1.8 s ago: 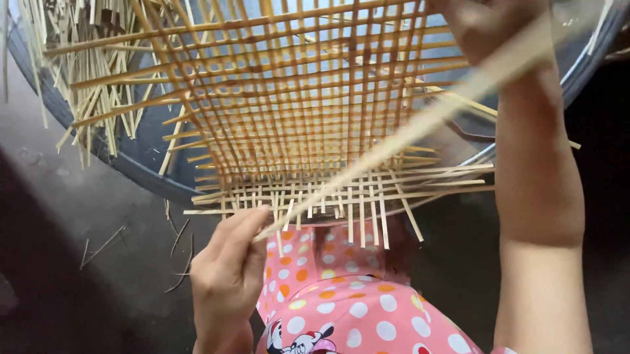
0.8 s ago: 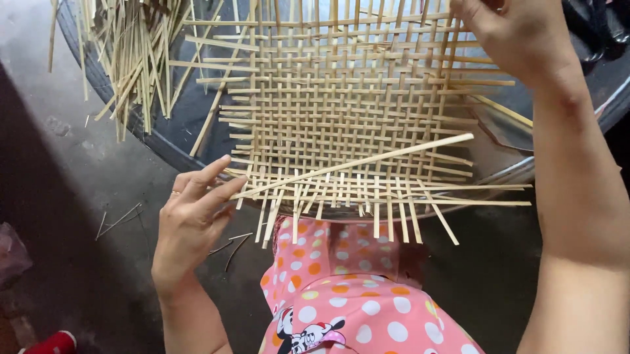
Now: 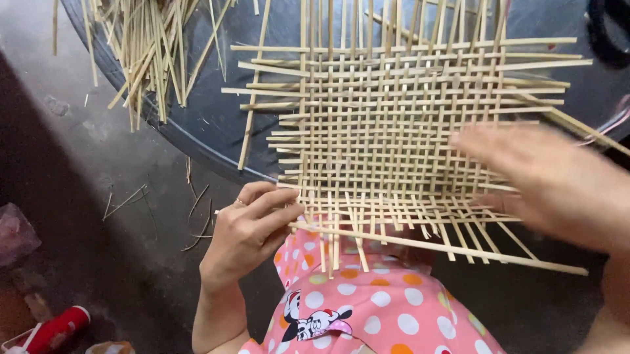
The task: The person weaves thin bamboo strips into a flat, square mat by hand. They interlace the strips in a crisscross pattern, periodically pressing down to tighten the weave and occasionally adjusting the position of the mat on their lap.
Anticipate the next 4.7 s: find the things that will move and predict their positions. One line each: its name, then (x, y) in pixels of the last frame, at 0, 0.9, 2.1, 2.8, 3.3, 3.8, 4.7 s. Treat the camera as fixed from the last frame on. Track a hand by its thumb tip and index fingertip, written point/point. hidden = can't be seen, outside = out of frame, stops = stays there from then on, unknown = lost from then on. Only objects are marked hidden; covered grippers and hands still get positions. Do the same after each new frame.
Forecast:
long bamboo strip: (438, 247) (451, 217) (433, 129) (437, 197) (440, 257) (72, 108) (175, 61)
left hand: (291, 212)/(301, 210) (284, 203)/(297, 200) (300, 200)/(296, 203) (298, 200)/(296, 202) (286, 213)/(296, 206) (198, 193)/(208, 191) (202, 63)/(206, 39)
right hand: (476, 200)/(462, 140) (477, 215)/(470, 209) (480, 207)/(476, 206) (479, 209)/(478, 207) (546, 270)/(604, 253) (490, 267)/(480, 204) (377, 196)/(341, 156)

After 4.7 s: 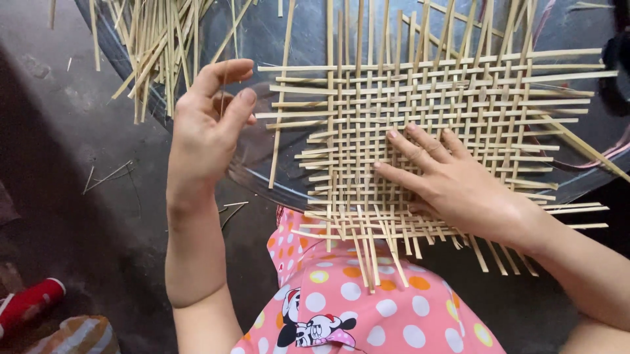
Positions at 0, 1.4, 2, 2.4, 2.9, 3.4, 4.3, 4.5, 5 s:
long bamboo strip: (222, 88) hidden outside hidden hidden hidden (532, 77) (527, 52) (395, 16)
left hand: (250, 90)/(250, 64) outside (380, 19)/(372, 34) outside outside outside (350, 73)/(380, 50) (351, 62)/(373, 31) (354, 50)/(369, 23)
right hand: (411, 202)/(377, 166) (414, 201)/(381, 163) (423, 194)/(381, 163) (419, 202)/(382, 163) (414, 205)/(381, 164) (418, 196)/(383, 164) (431, 190)/(384, 163) stops

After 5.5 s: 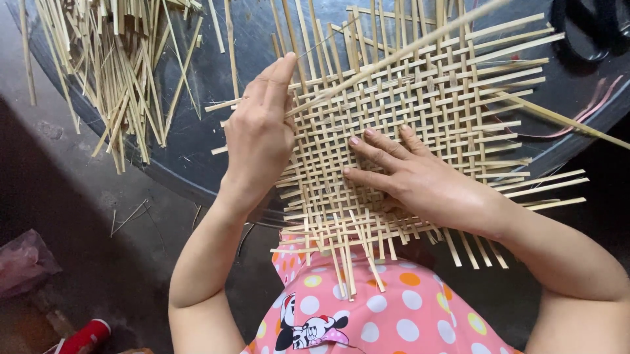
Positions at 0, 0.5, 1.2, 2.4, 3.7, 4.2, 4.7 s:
woven bamboo mat: (382, 148) (382, 148) (388, 151) (379, 162) (378, 153) stops
long bamboo strip: (399, 55) (438, 75) (434, 85) (251, 55) (215, 79) stops
left hand: (276, 100)/(290, 58) (299, 101)/(312, 77) (289, 94)/(300, 65) (256, 92)/(250, 63) (282, 101)/(275, 85) stops
right hand: (398, 190)/(344, 171) (382, 204)/(344, 171) (387, 155)/(368, 123) (293, 72)/(281, 54) (307, 69)/(313, 78) (315, 74)/(309, 81) (315, 80)/(314, 85)

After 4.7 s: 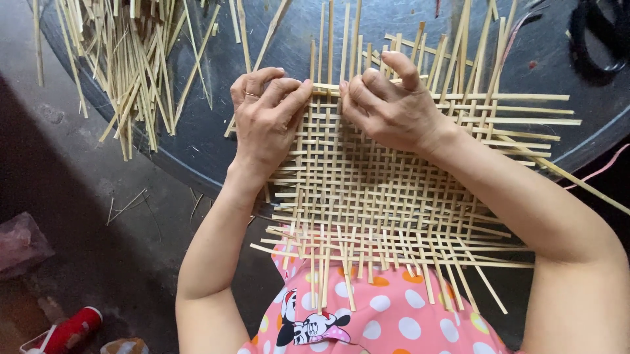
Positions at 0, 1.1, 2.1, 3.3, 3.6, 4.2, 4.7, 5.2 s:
left hand: (312, 97)/(312, 82) (311, 97)/(311, 81) (307, 96)/(309, 77) (235, 187)/(236, 170) (256, 254)/(259, 232) (290, 125)/(296, 120) (324, 71)/(312, 77) (320, 71)/(305, 79)

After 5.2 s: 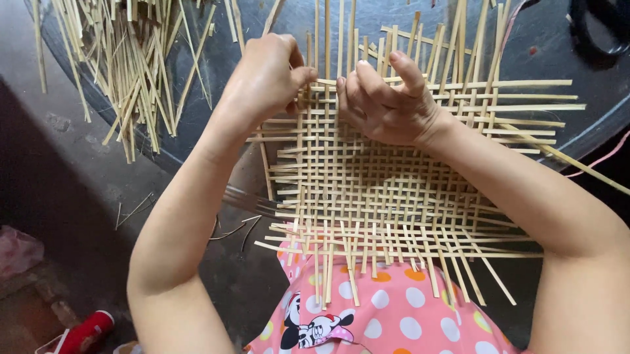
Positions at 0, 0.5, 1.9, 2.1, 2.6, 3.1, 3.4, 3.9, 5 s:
woven bamboo mat: (392, 167) (393, 169) (391, 174) (391, 173) (391, 172) (390, 171) (393, 180) (401, 176) (396, 175)
left hand: (316, 70)/(302, 78) (319, 79)/(304, 85) (315, 83)/(304, 100) (316, 84)/(297, 103) (305, 90)/(294, 92) (301, 56)/(309, 62) (302, 90)/(309, 89) (310, 95)/(311, 95) (306, 91)/(304, 92)
right hand: (348, 92)/(349, 80) (347, 93)/(347, 93) (352, 88)/(346, 99) (347, 90)/(357, 102) (347, 91)/(349, 97) (358, 79)/(365, 81) (356, 78)/(345, 71) (373, 14)/(353, 11) (330, 38)/(316, 24)

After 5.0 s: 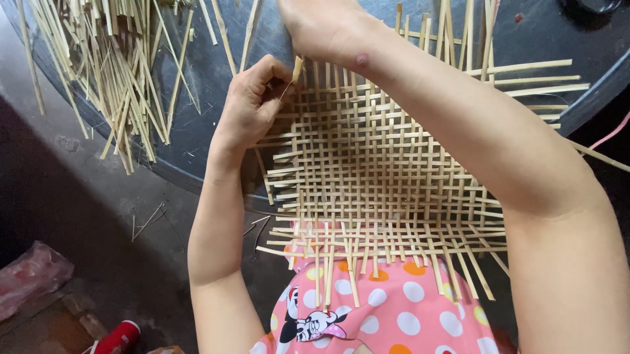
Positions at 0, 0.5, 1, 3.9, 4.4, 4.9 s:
right hand: (312, 32)/(297, 19) (302, 18)/(297, 19) (301, 19)/(280, 19) (316, 11)/(327, 29) (320, 9)/(335, 33) (330, 38)/(331, 33)

